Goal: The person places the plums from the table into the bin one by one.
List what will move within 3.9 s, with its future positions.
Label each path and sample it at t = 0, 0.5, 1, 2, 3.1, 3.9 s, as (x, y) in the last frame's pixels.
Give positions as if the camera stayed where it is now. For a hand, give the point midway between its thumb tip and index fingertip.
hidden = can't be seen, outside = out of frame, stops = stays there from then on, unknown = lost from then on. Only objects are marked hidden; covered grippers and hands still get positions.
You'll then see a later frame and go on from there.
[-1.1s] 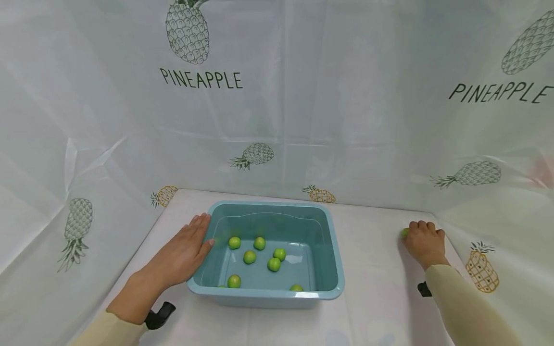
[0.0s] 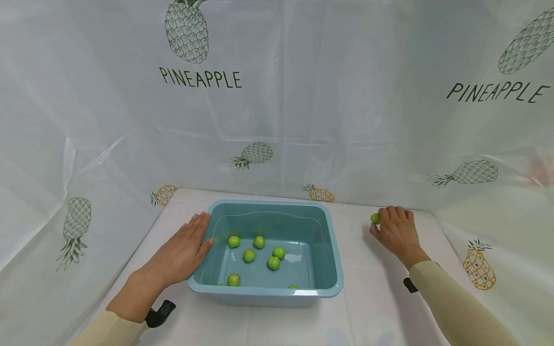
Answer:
green plum: (376, 219) (364, 212) (349, 207) (300, 228) (296, 263) (296, 263)
teal plastic bin: (266, 251) (266, 251) (266, 251) (266, 251) (266, 251) (285, 252)
right hand: (384, 223) (372, 216) (358, 209) (307, 231) (312, 232) (346, 236)

